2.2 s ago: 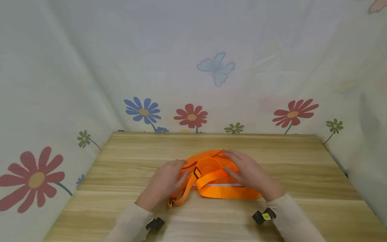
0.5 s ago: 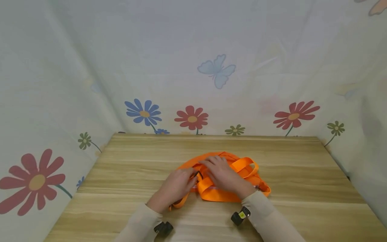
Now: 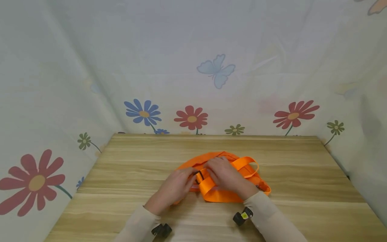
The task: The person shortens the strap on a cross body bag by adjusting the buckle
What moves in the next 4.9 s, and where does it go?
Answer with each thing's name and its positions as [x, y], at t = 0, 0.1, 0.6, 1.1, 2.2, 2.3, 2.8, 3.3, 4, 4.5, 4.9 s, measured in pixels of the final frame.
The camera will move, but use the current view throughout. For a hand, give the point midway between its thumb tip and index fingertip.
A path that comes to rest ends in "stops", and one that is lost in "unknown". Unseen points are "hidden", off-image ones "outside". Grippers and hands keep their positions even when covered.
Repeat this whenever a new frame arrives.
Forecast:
right hand: [201, 170] [201, 170] [201, 169] [204, 171] [206, 178] stops

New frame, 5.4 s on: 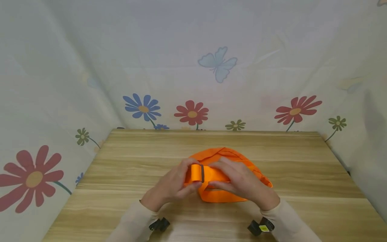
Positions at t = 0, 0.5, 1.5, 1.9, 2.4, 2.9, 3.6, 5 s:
left hand: [197, 172] [198, 174] [200, 177] [198, 176] [192, 176] [183, 174] [200, 172] [198, 171]

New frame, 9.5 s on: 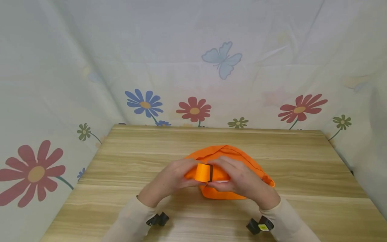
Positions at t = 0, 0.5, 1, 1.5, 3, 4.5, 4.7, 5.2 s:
left hand: [200, 175] [201, 174] [196, 173] [191, 174] [179, 170] [200, 170] stops
right hand: [204, 175] [205, 174] [207, 174] [208, 174] [211, 173] [216, 172] [216, 171] [210, 172]

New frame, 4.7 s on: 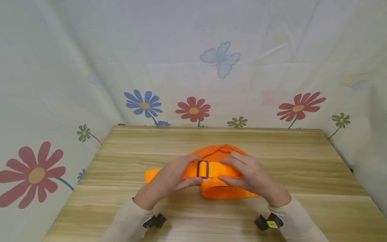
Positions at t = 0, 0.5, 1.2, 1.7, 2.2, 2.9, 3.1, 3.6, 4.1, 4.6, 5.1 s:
left hand: [199, 168] [201, 169] [197, 168] [199, 168] [198, 169] [193, 166] [194, 170] [198, 173] [199, 177] [198, 175] [198, 174]
right hand: [215, 170] [209, 172] [213, 170] [209, 171] [210, 169] [211, 170] [209, 170] [205, 171] stops

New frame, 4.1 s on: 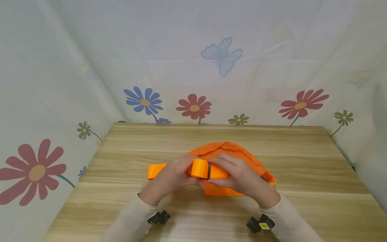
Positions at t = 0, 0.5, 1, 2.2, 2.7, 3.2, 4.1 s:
left hand: [200, 175] [199, 173] [199, 172] [171, 169] [200, 170] [196, 169] [197, 166]
right hand: [203, 172] [203, 170] [205, 172] [210, 170] [205, 170] [213, 170] [213, 169]

